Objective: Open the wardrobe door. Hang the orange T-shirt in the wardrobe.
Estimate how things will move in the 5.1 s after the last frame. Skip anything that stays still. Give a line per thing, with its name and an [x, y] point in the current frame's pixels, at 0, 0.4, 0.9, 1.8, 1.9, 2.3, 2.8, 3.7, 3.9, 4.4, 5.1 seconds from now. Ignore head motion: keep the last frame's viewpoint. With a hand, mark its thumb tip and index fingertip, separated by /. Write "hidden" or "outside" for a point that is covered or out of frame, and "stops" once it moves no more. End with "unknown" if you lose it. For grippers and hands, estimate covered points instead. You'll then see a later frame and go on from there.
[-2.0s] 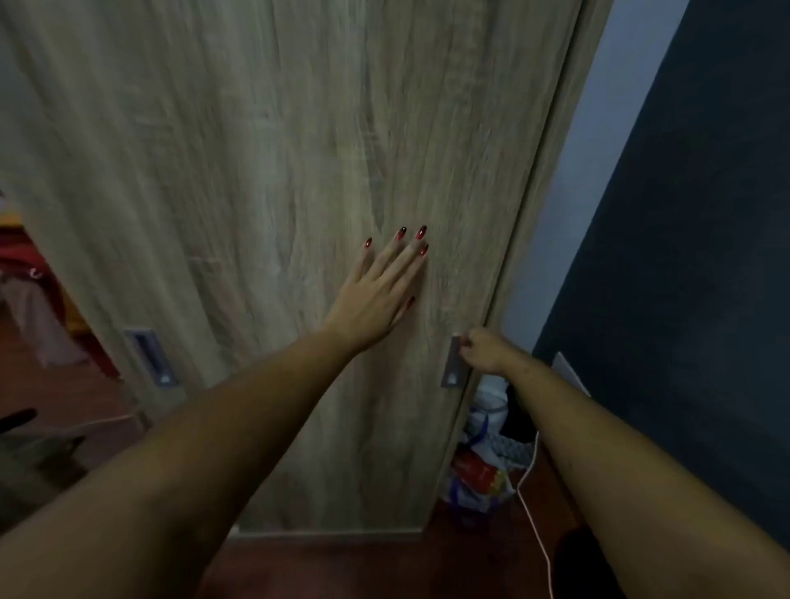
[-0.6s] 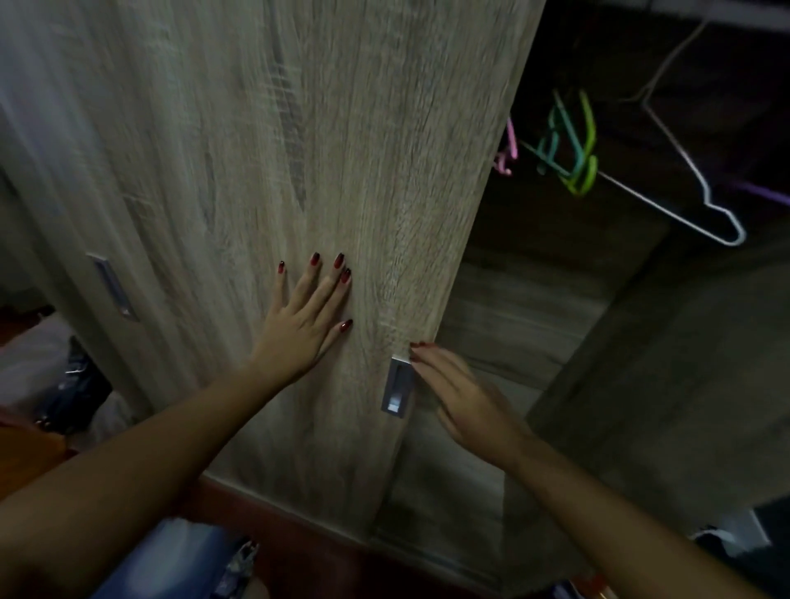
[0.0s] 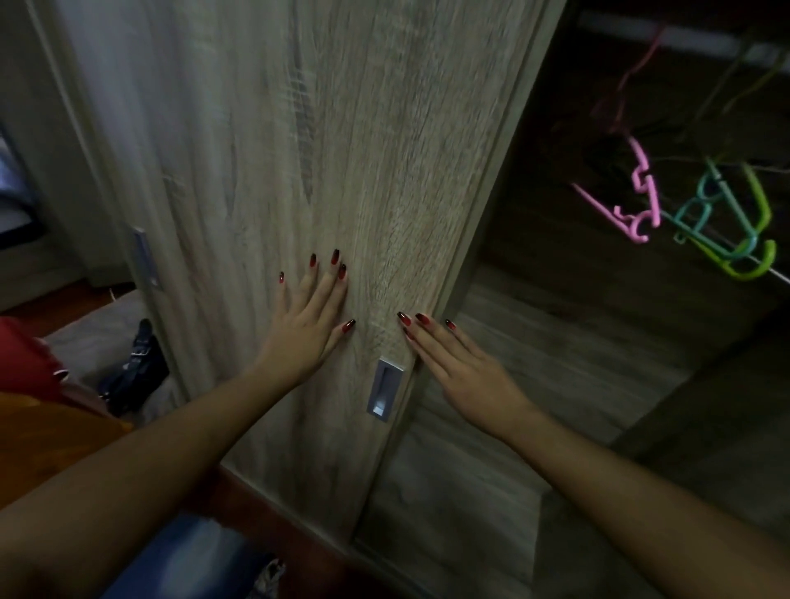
wooden sliding wardrobe door: [296, 235] [306, 241] [306, 122] stops
orange T-shirt: [43, 438] [43, 438] [43, 438] outside outside outside outside outside [142, 462] [735, 525] [688, 444]
left hand: [348, 322]/[340, 271] [354, 323]/[339, 272] [300, 357]/[275, 320] outside outside outside outside outside [51, 179]/[24, 207] [538, 253]/[550, 258] [638, 293]/[632, 252]
right hand: [454, 368]/[414, 326] [450, 369]/[413, 329] [389, 389]/[373, 344] outside outside outside outside outside [308, 189]/[302, 174] outside outside

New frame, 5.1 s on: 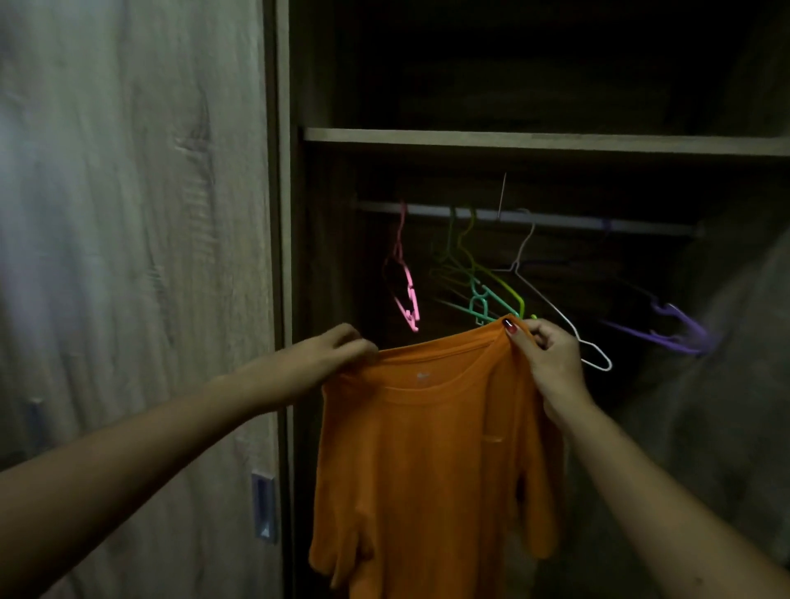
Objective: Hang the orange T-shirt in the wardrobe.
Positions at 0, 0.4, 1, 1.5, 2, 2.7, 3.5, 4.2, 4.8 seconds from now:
orange T-shirt: [426, 469] [385, 429] [336, 429] [352, 463] [361, 481] [376, 477] [436, 507] [425, 521] [449, 455]
pink plastic hanger: [405, 284] [405, 284] [424, 258] [416, 357] [444, 262] [415, 370] [438, 379] [422, 372] [406, 305]
left hand: [370, 369]/[375, 343] [336, 321]/[347, 308] [329, 325]/[340, 303] [350, 340]/[367, 326] [363, 351]/[383, 338] [319, 323]/[341, 317] [385, 376]/[398, 367] [339, 379]/[345, 392] [371, 330]/[376, 310]
right hand: [507, 322]/[503, 326] [439, 297]/[437, 297] [433, 289]/[431, 289] [436, 358]/[432, 364] [467, 290]/[451, 289] [450, 386]/[441, 403] [450, 366]/[446, 375] [514, 399]/[507, 401] [476, 312]/[468, 327]

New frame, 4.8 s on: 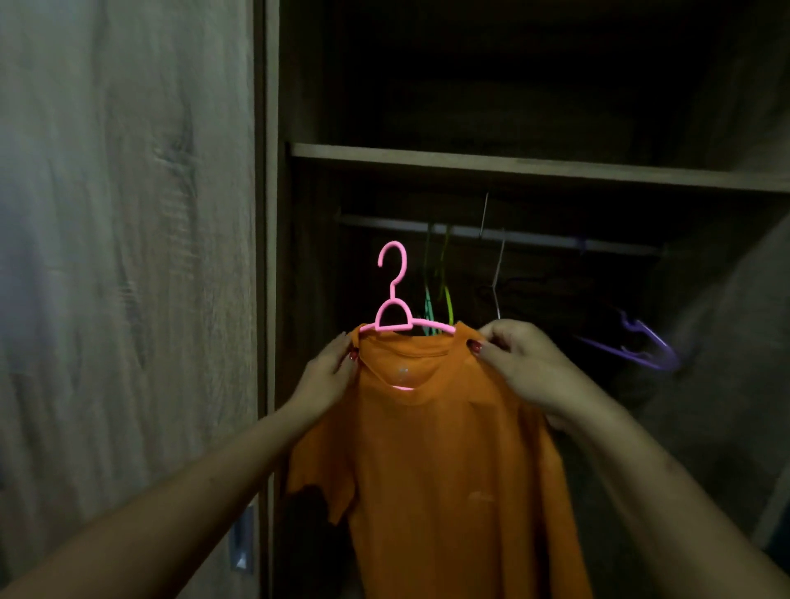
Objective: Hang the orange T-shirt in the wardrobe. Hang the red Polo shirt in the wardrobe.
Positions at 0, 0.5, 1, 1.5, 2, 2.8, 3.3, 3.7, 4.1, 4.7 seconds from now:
orange T-shirt: [438, 475] [368, 405] [370, 412] [315, 392] stops
pink plastic hanger: [395, 324] [384, 242] [370, 269] stops
left hand: [357, 347]/[362, 327] [317, 305]/[327, 299] [313, 329]/[323, 325] [120, 416]/[150, 404] outside outside outside outside outside outside
right hand: [465, 331]/[458, 346] [400, 266]/[396, 267] [361, 309]/[363, 301] [215, 387]/[209, 381] outside outside outside outside outside outside

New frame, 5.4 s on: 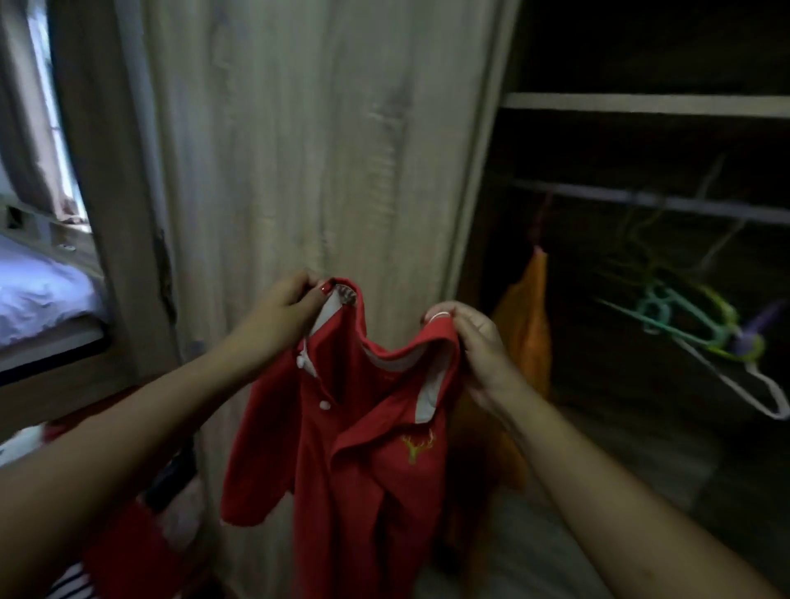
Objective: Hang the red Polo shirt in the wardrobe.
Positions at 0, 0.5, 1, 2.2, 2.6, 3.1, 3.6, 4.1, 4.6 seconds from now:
red polo shirt: [358, 451] [548, 459] [532, 419] [545, 485] [544, 492] [553, 497] [576, 541] [603, 544] [629, 520]
teal plastic hanger: [660, 309] [660, 309] [702, 277] outside [716, 405] [696, 419] [703, 442] [728, 420] [742, 367]
left hand: [336, 282]/[336, 301] [520, 295]/[517, 301] [548, 284]/[560, 281] [561, 324]/[578, 313] [522, 311]/[538, 300] [482, 329]/[490, 322] [545, 363]/[552, 360] [551, 389]/[534, 396] [539, 345]/[540, 352]
right hand: [444, 321]/[436, 323] [657, 297]/[649, 285] [645, 295]/[645, 293] [747, 332]/[727, 328] [645, 394]/[627, 403] [672, 416]/[660, 420] [626, 405]/[634, 417] [643, 386]/[637, 393] [754, 417]/[745, 421]

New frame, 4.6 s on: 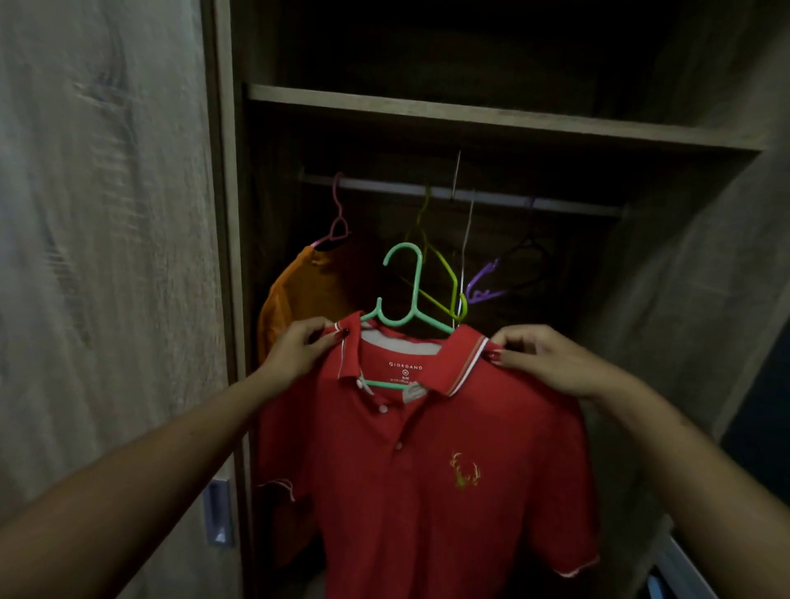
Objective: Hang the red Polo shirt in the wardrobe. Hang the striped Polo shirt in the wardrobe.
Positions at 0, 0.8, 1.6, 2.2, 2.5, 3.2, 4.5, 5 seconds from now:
red polo shirt: [426, 469] [416, 363] [378, 373] hidden hidden hidden hidden hidden
teal plastic hanger: [397, 327] [402, 211] [378, 232] hidden hidden hidden hidden hidden
left hand: [343, 333]/[346, 340] [335, 278]/[326, 254] [299, 296]/[299, 277] outside outside unknown
right hand: [490, 357]/[485, 362] [436, 224]/[435, 227] [366, 285]/[363, 275] outside outside outside outside outside

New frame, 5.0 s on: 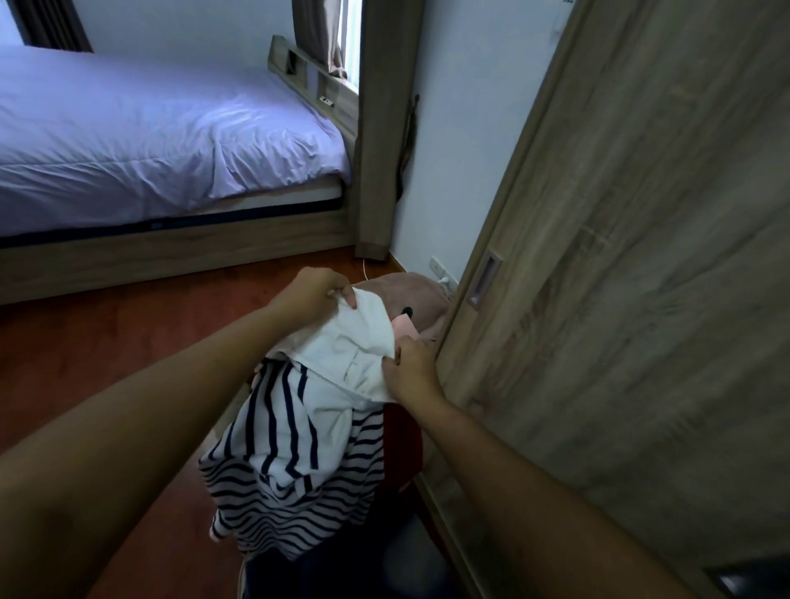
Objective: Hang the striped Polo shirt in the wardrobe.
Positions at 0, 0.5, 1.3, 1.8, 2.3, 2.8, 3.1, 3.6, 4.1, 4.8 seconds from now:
striped polo shirt: [309, 432] [367, 431] outside outside outside outside outside outside outside outside
left hand: [327, 298]/[351, 304] [384, 326]/[412, 280] outside outside outside outside outside outside unknown
right hand: [389, 353]/[393, 358] [489, 275]/[470, 274] unknown

